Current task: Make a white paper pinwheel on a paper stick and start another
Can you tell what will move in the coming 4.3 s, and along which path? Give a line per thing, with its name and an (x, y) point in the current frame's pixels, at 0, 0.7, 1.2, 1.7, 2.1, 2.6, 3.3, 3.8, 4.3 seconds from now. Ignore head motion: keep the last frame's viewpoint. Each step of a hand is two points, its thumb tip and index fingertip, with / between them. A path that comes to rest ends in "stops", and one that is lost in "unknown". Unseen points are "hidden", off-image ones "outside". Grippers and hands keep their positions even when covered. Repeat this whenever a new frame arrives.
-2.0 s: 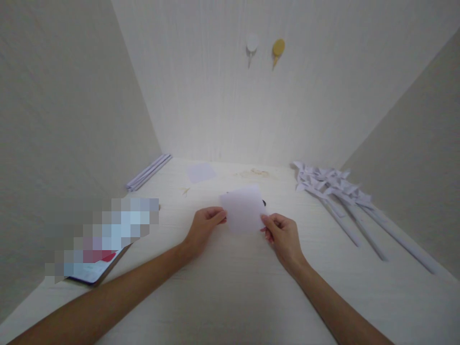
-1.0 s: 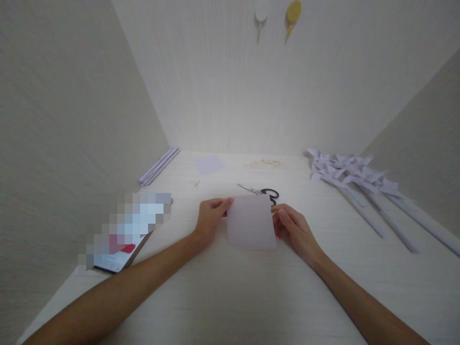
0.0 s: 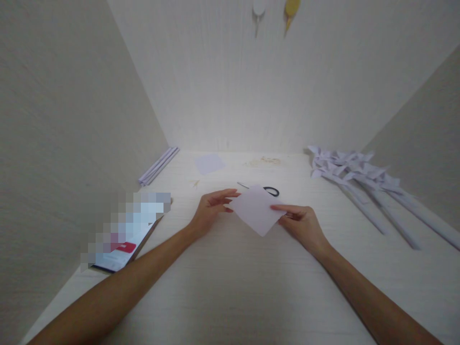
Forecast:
white paper square: (258, 210) (256, 202) (255, 199) (255, 198) (254, 200) (252, 204) (264, 222) (254, 252) (259, 252)
left hand: (231, 208)/(237, 191) (239, 209)/(239, 206) (238, 203)/(237, 207) (238, 202)/(237, 206) (237, 203)/(233, 208) (237, 205)/(232, 203) (250, 222)/(240, 228) (262, 227)/(259, 241) (262, 228)/(259, 239)
right hand: (276, 218)/(270, 207) (277, 213)/(274, 204) (275, 209)/(275, 205) (273, 205)/(276, 212) (272, 208)/(277, 215) (272, 212)/(268, 210) (280, 205)/(280, 217) (257, 222)/(264, 232) (262, 213)/(261, 220)

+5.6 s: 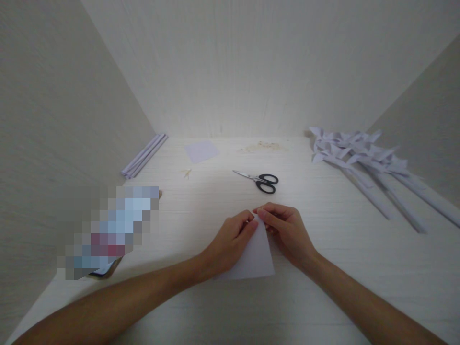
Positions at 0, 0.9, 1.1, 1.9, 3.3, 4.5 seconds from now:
white paper square: (254, 255) (255, 261) (254, 263) (249, 265) (259, 252) (255, 268)
left hand: (258, 219)/(258, 231) (260, 222)/(256, 235) (260, 225)/(260, 235) (258, 221)/(258, 237) (255, 215)/(250, 221) (254, 221)/(251, 225)
right hand: (257, 212)/(255, 216) (252, 215)/(260, 223) (251, 218)/(261, 229) (253, 215)/(264, 232) (252, 226)/(255, 226) (248, 227)/(251, 247)

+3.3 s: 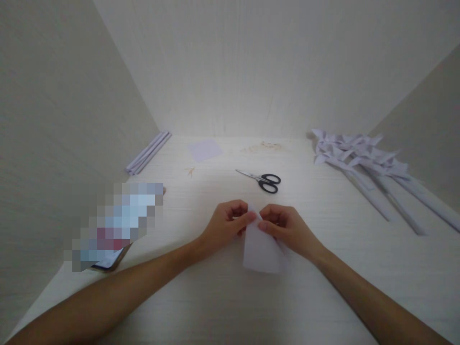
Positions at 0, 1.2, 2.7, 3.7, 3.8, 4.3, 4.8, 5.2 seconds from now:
white paper square: (261, 249) (258, 265) (239, 238) (237, 214) (238, 211) (242, 206) (244, 209) (252, 208)
left hand: (258, 213)/(253, 220) (257, 219)/(254, 223) (235, 196)/(234, 205) (225, 182)/(231, 188) (224, 180)/(230, 186) (224, 179)/(230, 185) (224, 179)/(229, 185) (229, 184)/(234, 187)
right hand: (255, 223)/(258, 224) (251, 225)/(253, 245) (246, 235)/(251, 243) (254, 223)/(256, 224) (257, 219)/(257, 218) (270, 202)/(278, 213) (274, 204)/(281, 213) (281, 197)/(288, 206)

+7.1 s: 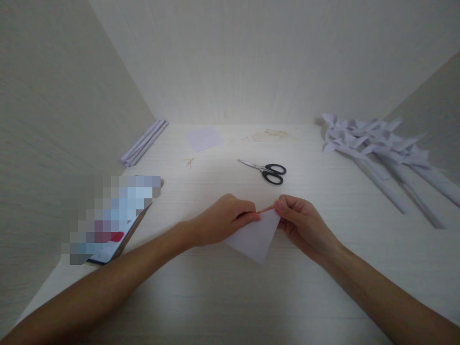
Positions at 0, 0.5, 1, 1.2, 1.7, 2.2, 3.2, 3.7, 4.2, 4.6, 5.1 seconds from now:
white paper square: (256, 236) (264, 225) (273, 220) (273, 217) (275, 223) (271, 236) (280, 222) (291, 204) (285, 202) (281, 194) (245, 207)
left hand: (263, 216)/(247, 227) (262, 212)/(247, 222) (261, 211)/(251, 223) (264, 211)/(253, 223) (261, 215)/(250, 229) (266, 219)/(256, 232) (263, 216)/(255, 229) (254, 206)/(252, 219) (243, 199)/(242, 209) (237, 178)/(248, 183) (233, 175)/(229, 186)
right hand: (274, 201)/(284, 216) (280, 194)/(293, 206) (275, 198)/(274, 200) (267, 206)/(266, 204) (315, 173)/(319, 179) (283, 192)/(292, 212) (291, 181)/(302, 199) (311, 168)/(320, 190) (308, 172)/(314, 190) (313, 171)/(317, 189) (265, 210)/(270, 217)

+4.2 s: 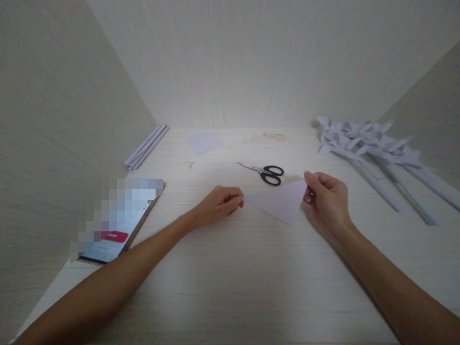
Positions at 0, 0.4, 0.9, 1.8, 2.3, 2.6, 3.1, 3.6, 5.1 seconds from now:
white paper square: (282, 201) (277, 194) (243, 207) (230, 201) (237, 212) (241, 223) (251, 220) (247, 244) (237, 227)
left hand: (242, 199)/(241, 209) (236, 179)/(246, 184) (231, 177)/(228, 187) (221, 169)/(212, 184) (232, 176)/(221, 191) (247, 186)/(247, 199) (246, 185)/(260, 195) (251, 193)/(253, 198) (238, 179)/(239, 183)
right hand: (303, 172)/(309, 190) (307, 171)/(312, 188) (263, 210)/(267, 216) (261, 209)/(270, 219) (258, 210)/(260, 213) (257, 213)/(257, 218) (258, 212)/(259, 214) (257, 230)/(256, 207) (253, 228)/(257, 228)

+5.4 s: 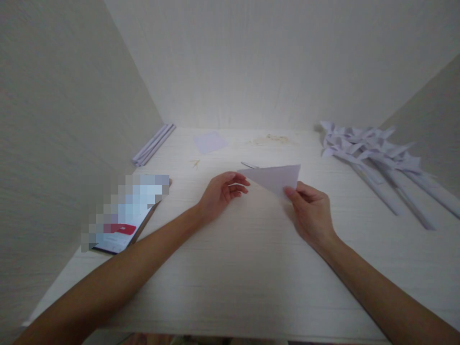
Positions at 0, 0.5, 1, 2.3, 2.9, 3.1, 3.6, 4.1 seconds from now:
white paper square: (277, 179) (263, 187) (271, 194) (257, 193) (251, 195) (253, 200) (255, 203) (252, 212)
left hand: (237, 177)/(243, 178) (244, 177)/(258, 185) (247, 184)/(258, 188) (244, 179)/(248, 185) (249, 189)/(245, 182) (250, 191)/(244, 185) (258, 212)/(256, 205) (255, 203)/(253, 199)
right hand: (284, 189)/(283, 190) (276, 195)/(278, 200) (282, 191)/(275, 197) (274, 198)/(270, 192) (265, 211)/(264, 189) (257, 240)/(253, 213) (267, 213)/(268, 216) (267, 235)/(252, 230)

